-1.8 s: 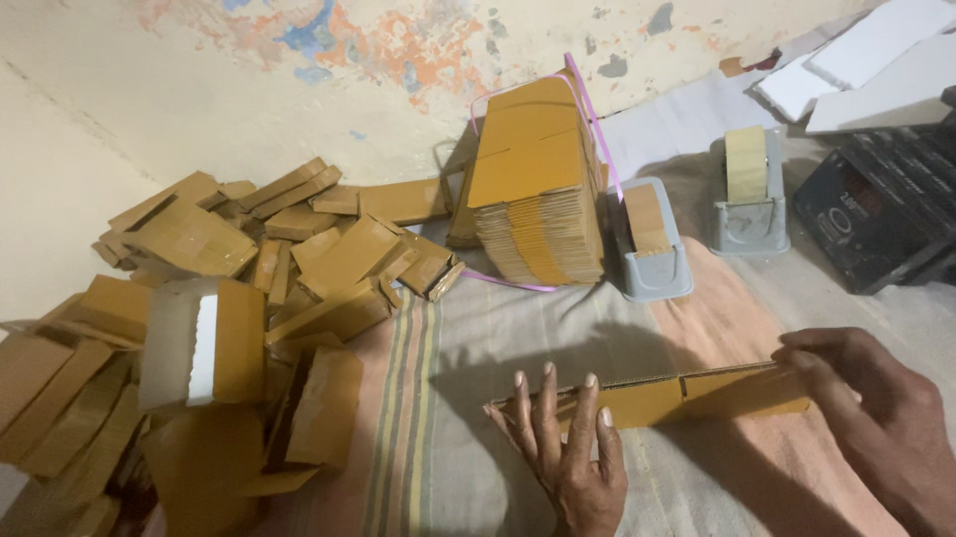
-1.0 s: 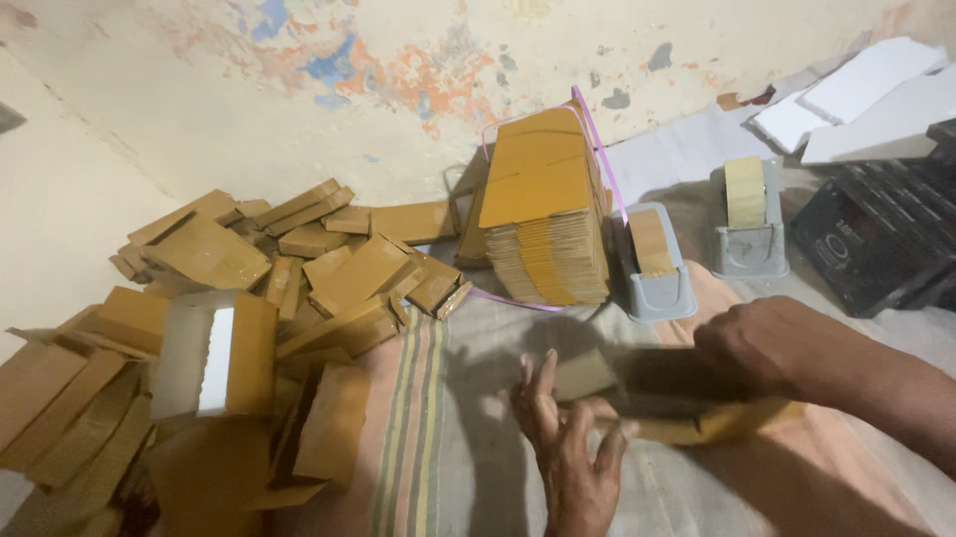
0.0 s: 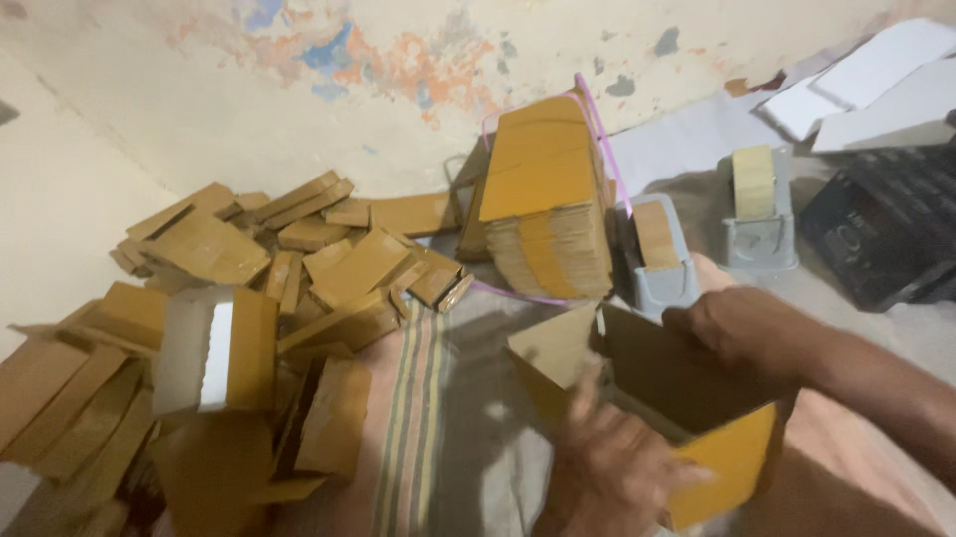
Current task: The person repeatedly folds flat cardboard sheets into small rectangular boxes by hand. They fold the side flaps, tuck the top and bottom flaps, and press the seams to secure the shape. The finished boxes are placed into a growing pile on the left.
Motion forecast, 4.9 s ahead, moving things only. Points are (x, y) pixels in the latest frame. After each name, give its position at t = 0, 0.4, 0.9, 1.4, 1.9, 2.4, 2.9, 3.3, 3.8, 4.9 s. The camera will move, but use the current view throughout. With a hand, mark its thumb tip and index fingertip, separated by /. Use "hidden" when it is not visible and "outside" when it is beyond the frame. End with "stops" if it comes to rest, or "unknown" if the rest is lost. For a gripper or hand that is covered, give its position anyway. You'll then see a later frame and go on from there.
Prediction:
brown cardboard box: (657, 403) (663, 402) (667, 405) (677, 419) (671, 417) (666, 420) (665, 418) (672, 419) (674, 430) (678, 435)
left hand: (699, 475)/(661, 439) (785, 444)/(762, 429) (780, 453)/(756, 421) (584, 411)/(577, 379) (589, 439)/(586, 396) (619, 460)/(613, 442) (610, 416)/(574, 378) (634, 429)/(582, 323) (659, 444)/(610, 385) (623, 432)/(608, 381)
right hand: (696, 348)/(680, 333) (664, 321)/(645, 320) (752, 360)/(750, 321) (760, 356)/(755, 331) (702, 469)/(687, 405) (709, 472)/(702, 445) (722, 434)/(724, 408) (707, 432)/(751, 319) (714, 447)/(706, 408) (677, 433)/(669, 360)

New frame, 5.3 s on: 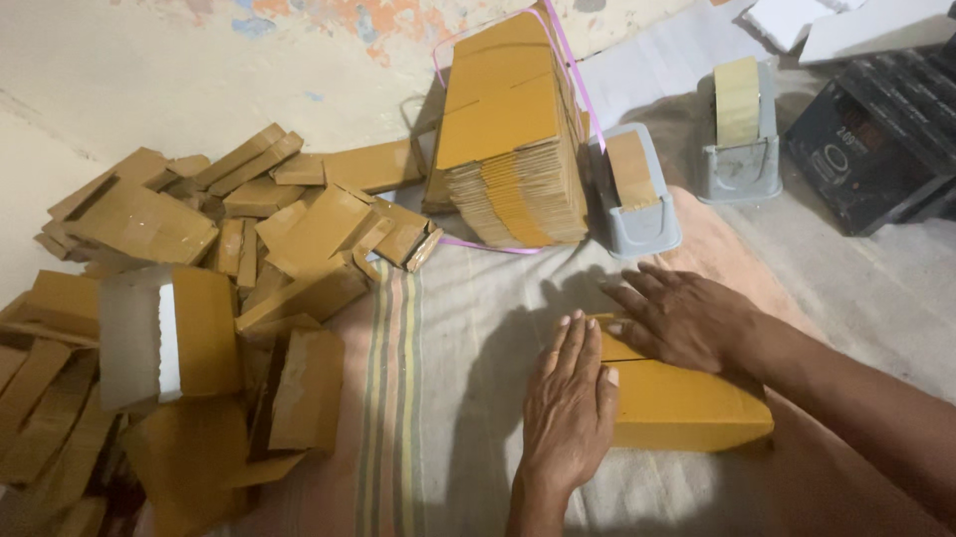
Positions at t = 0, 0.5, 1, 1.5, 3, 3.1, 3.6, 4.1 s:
left hand: (608, 372)/(587, 325) (634, 335)/(599, 299) (609, 327)/(589, 290) (689, 316)/(657, 273) (575, 331)/(573, 306) (571, 332)/(572, 310) (568, 332)/(574, 317) (639, 329)/(632, 329)
right hand: (617, 329)/(611, 282) (673, 390)/(680, 314) (689, 395)/(700, 316) (696, 395)/(706, 318) (636, 386)/(637, 312) (595, 394)/(594, 321) (636, 352)/(649, 308) (666, 334)/(682, 324)

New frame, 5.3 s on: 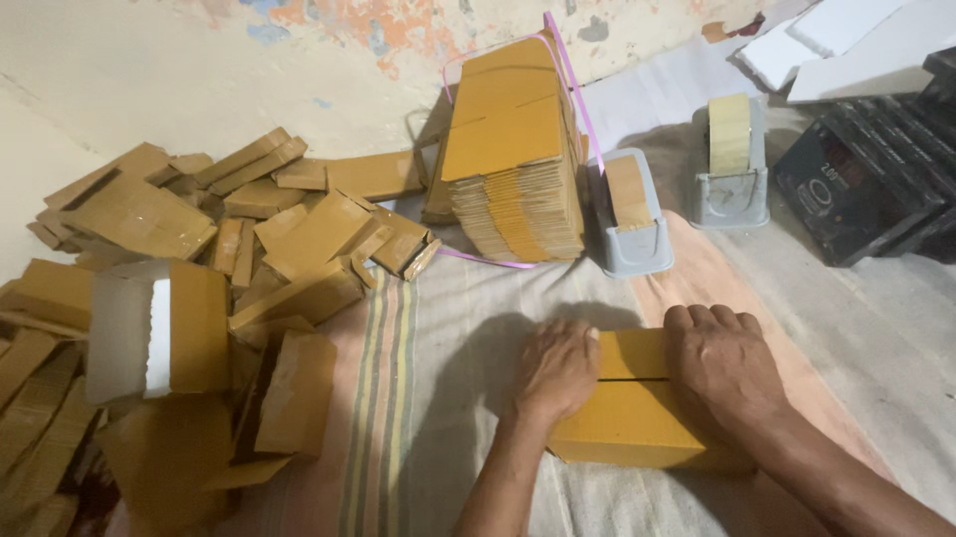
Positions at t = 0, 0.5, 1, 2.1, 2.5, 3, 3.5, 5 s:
left hand: (596, 330)/(586, 335) (648, 349)/(643, 340) (593, 332)/(583, 342) (579, 330)/(574, 335) (573, 332)/(569, 342) (603, 325)/(587, 323) (595, 331)/(585, 340) (666, 353)/(657, 343)
right hand: (683, 340)/(689, 337) (673, 343)/(690, 343) (648, 360)/(670, 343) (623, 354)/(623, 347) (621, 354)/(611, 342) (646, 413)/(619, 339) (646, 461)/(629, 384) (677, 343)/(690, 312)

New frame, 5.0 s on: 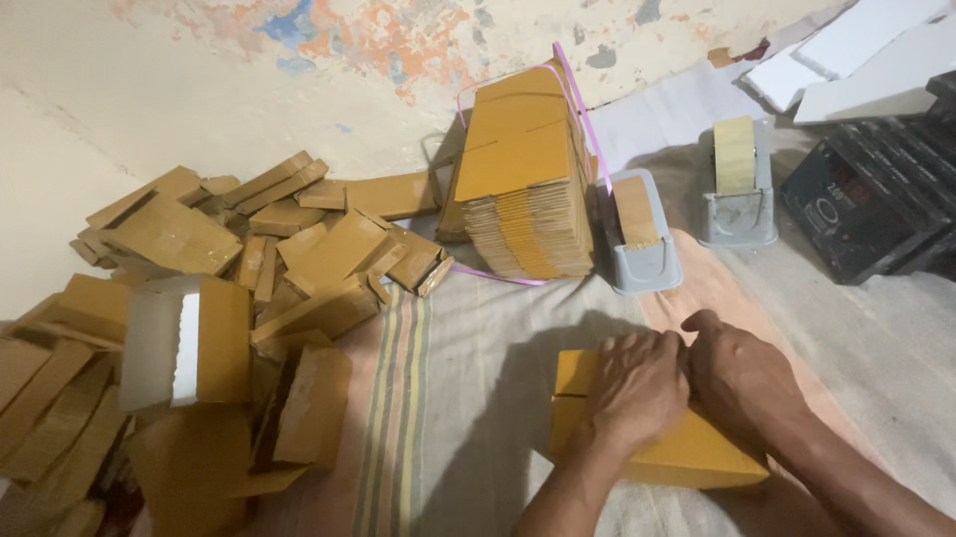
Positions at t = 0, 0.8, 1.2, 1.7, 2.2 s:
left hand: (675, 370)/(666, 360) (607, 411)/(576, 363) (746, 457)/(682, 394) (686, 479)/(608, 384) (778, 487)/(699, 408)
right hand: (686, 360)/(698, 330) (667, 351)/(696, 371) (686, 359)/(698, 360) (682, 359)/(693, 354) (688, 355)/(688, 347)

